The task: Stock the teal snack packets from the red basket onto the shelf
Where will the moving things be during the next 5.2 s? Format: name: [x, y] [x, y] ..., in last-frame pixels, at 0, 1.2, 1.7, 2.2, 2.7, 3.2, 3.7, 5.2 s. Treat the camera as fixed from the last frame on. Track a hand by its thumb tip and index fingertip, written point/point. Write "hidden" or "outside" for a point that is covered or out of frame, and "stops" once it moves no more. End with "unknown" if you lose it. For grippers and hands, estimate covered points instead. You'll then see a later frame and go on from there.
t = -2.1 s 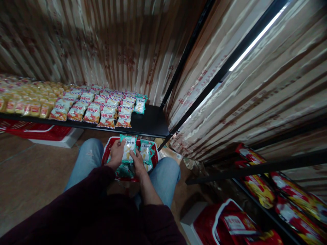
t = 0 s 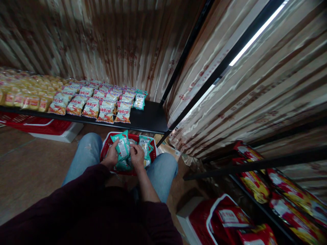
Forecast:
teal snack packet: [122, 146] [130, 143] [132, 142] [135, 141] [132, 138] [133, 137] [137, 140] [144, 129]
left hand: [120, 140]/[126, 140] [125, 145]/[126, 141] [129, 149]/[127, 138] [131, 147]/[129, 142] [129, 143]/[127, 139] [128, 143]/[127, 137] [131, 146]/[130, 141] [137, 134]/[136, 131]
right hand: [133, 147]/[129, 146] [129, 148]/[132, 143] [137, 143]/[135, 143] [142, 143]/[138, 144] [134, 145]/[138, 140] [137, 144]/[137, 140] [140, 143]/[140, 141] [144, 135]/[147, 131]

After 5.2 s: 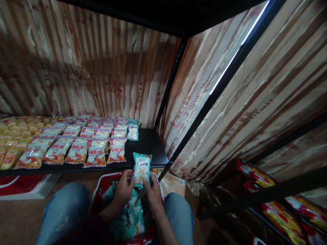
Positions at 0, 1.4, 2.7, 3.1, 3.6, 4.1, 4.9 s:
teal snack packet: [142, 169] [143, 152] [137, 140] [135, 139] stops
left hand: [135, 178]/[133, 173] [135, 164]/[136, 154] [134, 158]/[136, 146] [134, 156]/[135, 144] stops
right hand: [144, 178]/[146, 171] [144, 157]/[146, 153] [139, 146]/[139, 142] [137, 145]/[138, 140] [136, 144]/[137, 139] [136, 144]/[137, 140] [136, 140]/[138, 136]

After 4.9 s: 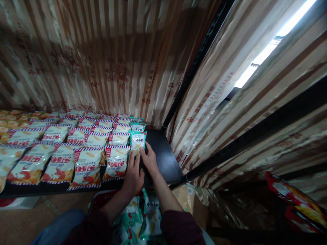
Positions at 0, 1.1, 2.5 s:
left hand: [139, 169]/[139, 153] [144, 179]/[149, 164] outside
right hand: [142, 147]/[143, 141] [150, 165]/[149, 157] outside

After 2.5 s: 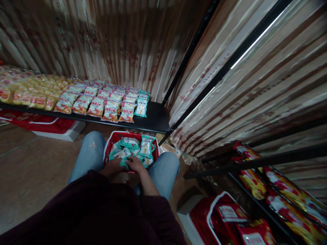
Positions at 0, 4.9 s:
teal snack packet: [123, 157] [135, 146]
left hand: [124, 165]/[123, 161] [128, 148]/[129, 145]

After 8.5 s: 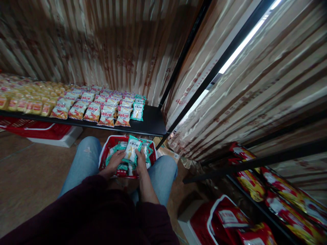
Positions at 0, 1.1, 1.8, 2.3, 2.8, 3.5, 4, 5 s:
teal snack packet: [132, 150] [130, 145] [132, 145] [132, 144] [132, 142] [137, 143] [137, 143] [139, 140]
left hand: [126, 153]/[126, 152] [125, 151]/[123, 148] [129, 148]/[127, 146] [129, 147]/[127, 145] [129, 145]/[127, 144] [132, 148]/[130, 146] unknown

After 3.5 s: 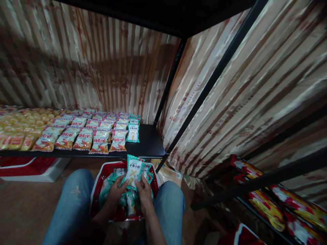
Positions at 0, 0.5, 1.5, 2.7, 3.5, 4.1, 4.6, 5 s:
teal snack packet: [134, 171] [134, 171] [135, 167] [139, 151] [139, 141] [137, 136] stops
right hand: [135, 180]/[137, 173] [135, 179]/[138, 173] [138, 175]/[139, 169] [142, 157]/[141, 152] [141, 146]/[141, 143] [139, 142]/[139, 138] [138, 141]/[137, 137] [137, 141]/[137, 139]

